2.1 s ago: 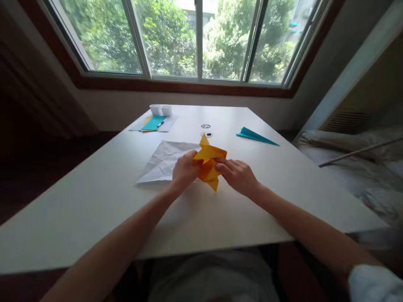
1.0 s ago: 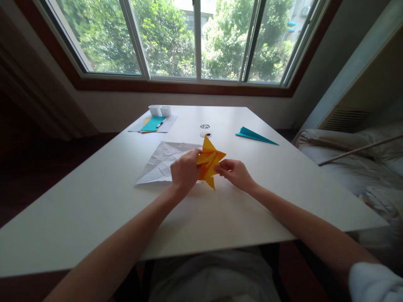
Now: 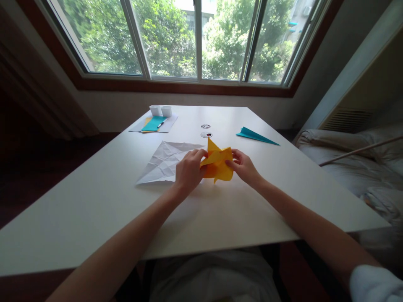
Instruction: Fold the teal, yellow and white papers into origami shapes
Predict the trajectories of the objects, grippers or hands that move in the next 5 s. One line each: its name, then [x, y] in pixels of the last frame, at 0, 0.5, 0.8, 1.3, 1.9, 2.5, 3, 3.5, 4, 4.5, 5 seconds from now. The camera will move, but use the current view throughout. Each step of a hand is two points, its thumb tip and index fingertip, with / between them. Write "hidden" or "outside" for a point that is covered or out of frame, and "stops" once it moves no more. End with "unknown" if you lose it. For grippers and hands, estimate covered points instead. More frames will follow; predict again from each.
yellow paper: [217, 162] [220, 165] [217, 166] [217, 163] [218, 156] [215, 173] [213, 157] [217, 148] [209, 149] [218, 152] [221, 155]
left hand: [204, 163]/[207, 158] [213, 157]/[212, 159] [211, 156]/[210, 154] [211, 155]/[207, 155] [208, 154]/[204, 152] [215, 164]/[217, 161] [201, 148]/[199, 143] [208, 160]/[208, 157] [204, 158]/[207, 156] [206, 158]/[209, 158] [212, 160]/[215, 160]
right hand: [224, 159]/[224, 153] [230, 156]/[228, 155] [228, 158]/[228, 160] [230, 159]/[230, 156] [232, 158]/[232, 156] [230, 170]/[227, 164] [231, 162]/[229, 159] [236, 152]/[235, 151] [232, 165]/[227, 147] [226, 172]/[220, 170] [227, 173]/[218, 161]

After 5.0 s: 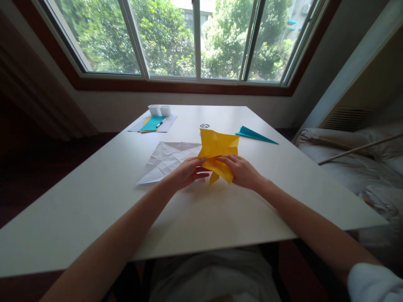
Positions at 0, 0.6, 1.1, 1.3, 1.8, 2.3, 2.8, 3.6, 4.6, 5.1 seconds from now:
yellow paper: [219, 154] [212, 153] [209, 156] [206, 158] [206, 156] [203, 160] [175, 159] [183, 164] [173, 162] [148, 162]
creased white paper: [164, 162] [164, 162] [164, 162] [164, 162] [164, 162] [164, 162] [164, 162] [164, 162] [203, 176] [179, 167]
left hand: [209, 159]/[212, 159] [201, 154]/[207, 156] [189, 151]/[195, 151] [189, 151]/[193, 150] [195, 150]/[202, 150] [185, 147]/[187, 145] [153, 149]/[151, 146] [184, 156]/[185, 154] [197, 180]/[193, 160] [171, 178]/[169, 157]
right hand: [224, 172]/[215, 160] [230, 164]/[222, 160] [235, 163]/[228, 157] [241, 156]/[231, 155] [231, 156]/[230, 144] [229, 150]/[228, 148] [198, 149]/[194, 140] [197, 164]/[197, 153] [204, 164]/[204, 150] [256, 136]/[259, 131]

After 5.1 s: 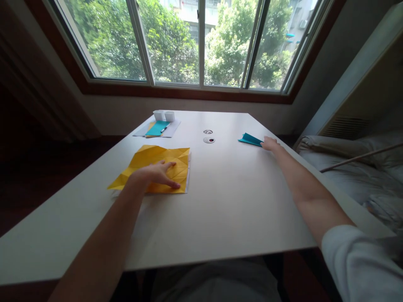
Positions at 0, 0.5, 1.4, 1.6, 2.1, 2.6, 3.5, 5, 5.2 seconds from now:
teal paper: [254, 141] [243, 139] [248, 150] [249, 150] [241, 148] [237, 146] [226, 152] [235, 198] [235, 201]
right hand: [260, 143]/[263, 138] [249, 147]/[249, 146] [230, 166]/[230, 168] [232, 163]/[232, 165] [230, 166]/[230, 163] [231, 166]/[232, 165] [224, 190]/[221, 183] [236, 177]/[226, 171] [236, 173]/[229, 169]

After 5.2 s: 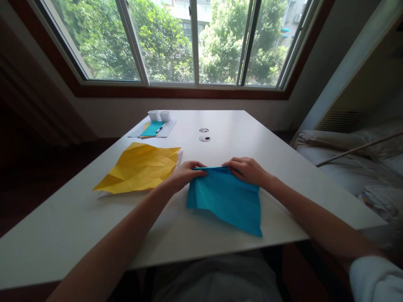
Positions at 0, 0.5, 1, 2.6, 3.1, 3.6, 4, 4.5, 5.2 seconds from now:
yellow paper: [142, 168] [142, 168] [142, 168] [142, 168] [142, 168] [142, 168] [131, 183] [128, 174] [116, 206]
teal paper: [225, 196] [226, 201] [228, 207] [187, 174] [121, 151] [136, 167] [145, 158] [144, 154] [148, 167]
creased white paper: [179, 161] [179, 161] [179, 161] [179, 161] [179, 161] [179, 161] [177, 181] [135, 187] hidden
left hand: [210, 174]/[208, 170] [211, 173]/[207, 175] [212, 184]/[209, 181] [154, 149]/[151, 146] [119, 125]/[114, 126] [128, 153]/[118, 150] [132, 142]/[130, 143] unknown
right hand: [229, 170]/[222, 166] [226, 174]/[225, 168] [226, 171]/[222, 170] [210, 143]/[216, 129] [161, 135]/[155, 132] [169, 157]/[165, 152] [172, 156]/[171, 141] [171, 146]/[171, 133] [172, 162]/[170, 159]

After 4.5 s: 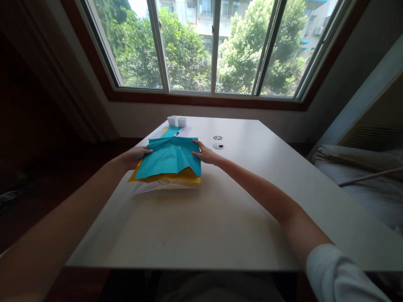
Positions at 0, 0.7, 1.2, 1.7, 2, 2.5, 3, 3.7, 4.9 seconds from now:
yellow paper: [167, 176] [162, 199] [162, 199] [162, 199] [162, 199] [162, 199] [162, 199] [162, 199] [166, 167]
teal paper: [170, 159] [171, 170] [165, 172] [165, 175] [166, 177] [164, 180] [162, 181] [165, 180] [145, 169]
creased white paper: [165, 186] hidden hidden hidden hidden hidden hidden [193, 194] [169, 184]
right hand: [192, 153]/[193, 142] [191, 167]/[189, 165] [179, 193]/[174, 169] [179, 203]/[173, 182] [176, 202]/[174, 184] [172, 206]/[169, 195] [177, 179]/[178, 179] [180, 178]/[185, 160] [203, 171]/[197, 162]

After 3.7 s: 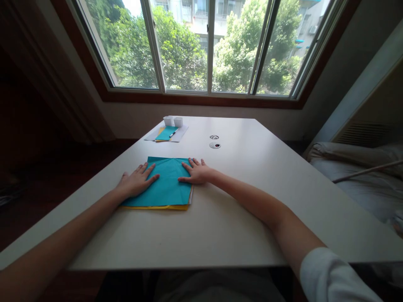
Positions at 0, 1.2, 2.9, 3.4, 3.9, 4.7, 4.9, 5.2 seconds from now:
yellow paper: [161, 207] [159, 170] [156, 160] stops
teal paper: [162, 182] [141, 172] stops
creased white paper: [191, 196] [167, 186] stops
left hand: [158, 175]/[154, 164] [141, 193]/[150, 178] unknown
right hand: [178, 181]/[182, 162] [200, 174]/[194, 165] unknown

